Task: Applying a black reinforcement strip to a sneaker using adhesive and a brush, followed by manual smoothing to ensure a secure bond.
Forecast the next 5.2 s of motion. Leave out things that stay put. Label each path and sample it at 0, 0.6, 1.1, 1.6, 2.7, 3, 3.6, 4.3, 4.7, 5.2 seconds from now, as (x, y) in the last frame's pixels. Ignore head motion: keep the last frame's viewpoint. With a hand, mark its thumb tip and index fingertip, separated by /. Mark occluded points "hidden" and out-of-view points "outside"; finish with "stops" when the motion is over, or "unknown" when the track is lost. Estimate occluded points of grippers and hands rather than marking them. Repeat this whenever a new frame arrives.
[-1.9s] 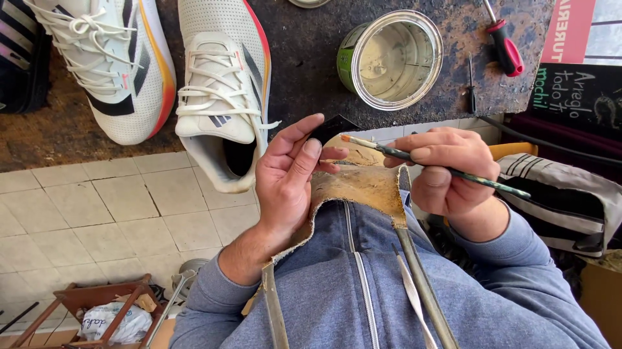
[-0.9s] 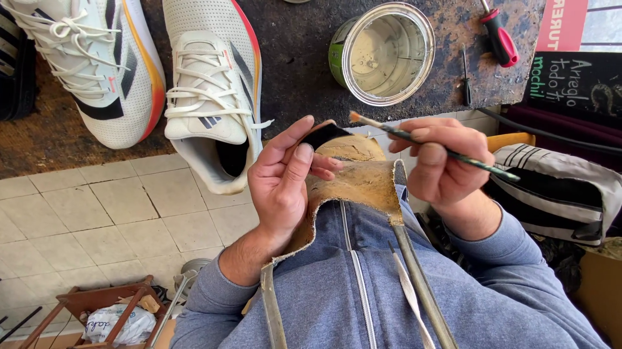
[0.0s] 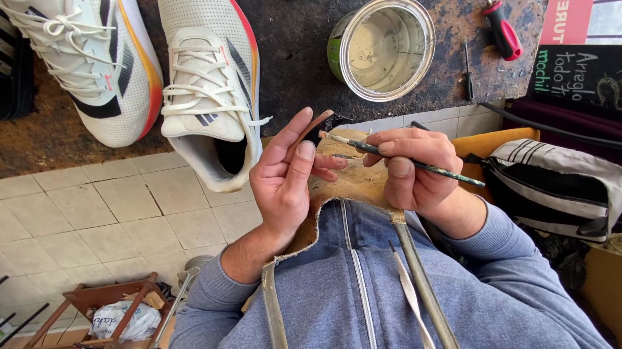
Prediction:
black reinforcement strip: (326, 125) (324, 130) (325, 131) (327, 129) (328, 142) (321, 136) (317, 128) (324, 125) stops
thin green-handled glue brush: (402, 159) (424, 151) (434, 148) (451, 155) (491, 84) (433, 45) (457, 20) (399, 161) (388, 157) (380, 147)
left hand: (307, 147)/(305, 112) (305, 146)/(309, 119) (305, 148)/(305, 119) (306, 147)/(306, 114) (314, 147)/(319, 137) (310, 147)/(308, 132) (306, 147)/(306, 126) (312, 148)/(313, 119) stops
right hand: (403, 156)/(388, 149) (426, 150)/(409, 138) (434, 153)/(419, 141) (445, 161)/(427, 148) (482, 77)/(470, 70) (411, 36)/(418, 39) (441, 9)/(443, 18) (399, 164)/(382, 152) (383, 156)/(367, 145) (380, 150)/(363, 141)

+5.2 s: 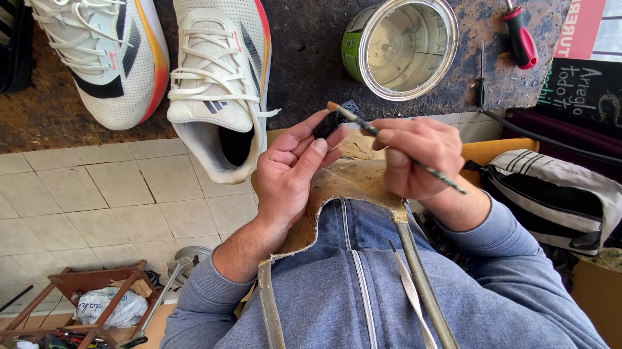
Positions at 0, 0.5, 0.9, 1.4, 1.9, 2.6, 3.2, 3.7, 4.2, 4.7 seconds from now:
thin green-handled glue brush: (398, 148) (414, 157) (495, 96) (440, 43) (592, 18) (415, 148) (430, 135) (408, 152) (397, 154) (419, 120)
right hand: (398, 151)/(378, 140) (400, 164)/(387, 150) (492, 88)/(471, 78) (421, 33)/(425, 37) (610, 11)/(573, 14) (413, 147)/(397, 135) (428, 137)/(410, 125) (408, 149)/(390, 138) (395, 159)/(380, 146) (418, 127)/(402, 112)

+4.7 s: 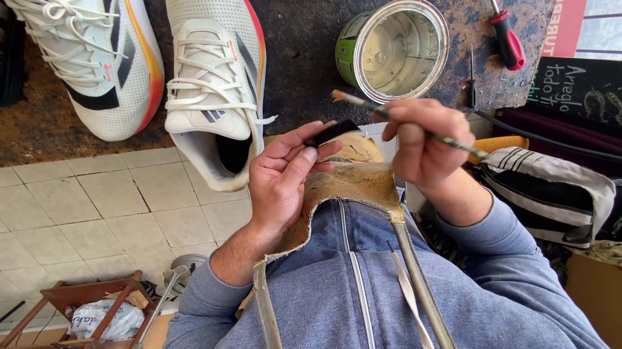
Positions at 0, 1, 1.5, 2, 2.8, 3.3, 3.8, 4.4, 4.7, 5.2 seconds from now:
thin green-handled glue brush: (411, 125) (493, 91) (451, 43) (450, 36) (424, 160) (408, 162) (403, 164) (396, 168) (408, 157) (424, 155)
left hand: (313, 151)/(315, 122) (313, 149)/(317, 136) (316, 154)/(318, 144) (315, 154)/(320, 135) (319, 161)/(323, 141) (316, 161)/(322, 141) (316, 159)/(320, 137) stops
right hand: (410, 131)/(394, 117) (490, 86)/(473, 81) (431, 33)/(433, 37) (434, 26)/(437, 32) (418, 163)/(398, 153) (402, 162)/(382, 154) (391, 170)/(373, 160) (388, 175)/(371, 164) (404, 171)/(383, 154) (416, 163)/(390, 152)

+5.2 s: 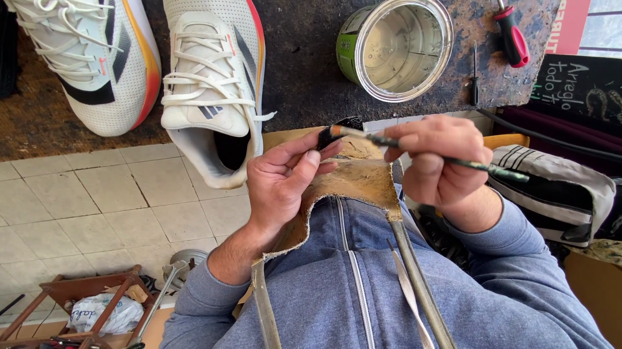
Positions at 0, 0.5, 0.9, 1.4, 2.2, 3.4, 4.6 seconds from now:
black reinforcement strip: (338, 129) (326, 123) (325, 120) (327, 115) (332, 120) (327, 132) (334, 140)
thin green-handled glue brush: (430, 154) (485, 68) (428, 48) (609, 10) (408, 160) (426, 146) (429, 135)
left hand: (317, 157)/(320, 133) (306, 148)/(308, 134) (303, 146)/(306, 127) (302, 143)/(305, 120) (312, 153)/(310, 132) (310, 155)/(308, 134) (309, 161)/(309, 141)
right hand: (421, 163)/(394, 151) (473, 56)/(465, 51) (415, 38)/(417, 36) outside/(589, 21) (404, 168)/(384, 157) (427, 156)/(406, 141) (438, 138)/(414, 128)

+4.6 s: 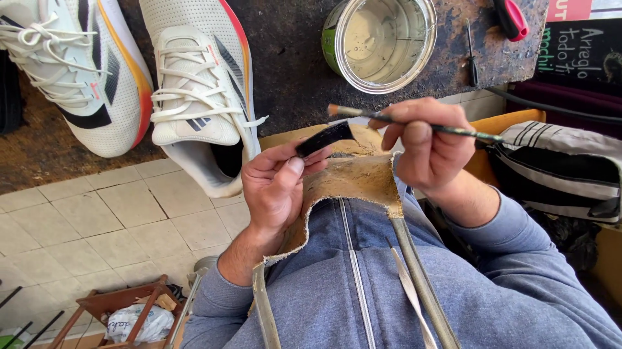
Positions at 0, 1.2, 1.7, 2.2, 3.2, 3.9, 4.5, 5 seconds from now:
black reinforcement strip: (325, 139) (116, 193) (72, 216) outside (184, 226) (109, 51) (125, 33) (146, 29)
thin green-handled glue brush: (418, 124) (464, 20) stops
white sneaker with red-orange sole: (199, 92) (181, 100) (73, 186) (73, 186) (187, 95) (204, 94) stops
left hand: (301, 163)/(299, 142) (104, 226)/(89, 209) (41, 236)/(35, 216) (50, 315)/(65, 300) (191, 224)/(191, 200) (38, 79)/(22, 52) (82, 43)/(89, 41) (103, 32)/(111, 34)
right hand: (422, 127)/(399, 119) (237, 151)/(243, 119) (216, 178)/(210, 164) outside (191, 223)/(193, 228) (171, 49)/(176, 46) (155, 18)/(158, 23) (174, 23)/(189, 28)

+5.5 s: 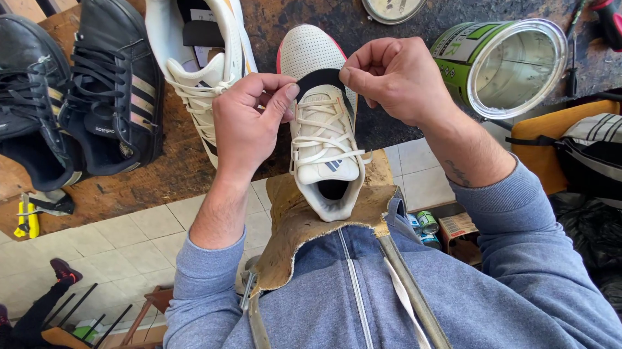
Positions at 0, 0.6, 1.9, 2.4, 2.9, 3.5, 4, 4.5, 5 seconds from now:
black reinforcement strip: (320, 78) (307, 70) stops
left hand: (294, 86)/(293, 84) (282, 68)/(279, 71) stops
right hand: (340, 73)/(349, 79) (330, 71)/(335, 75) (334, 74)/(340, 75) (334, 74)/(342, 75) (333, 74)/(341, 75) (334, 77)/(342, 74) (334, 77)/(341, 75) (338, 81)/(354, 78) (351, 110)/(332, 86)

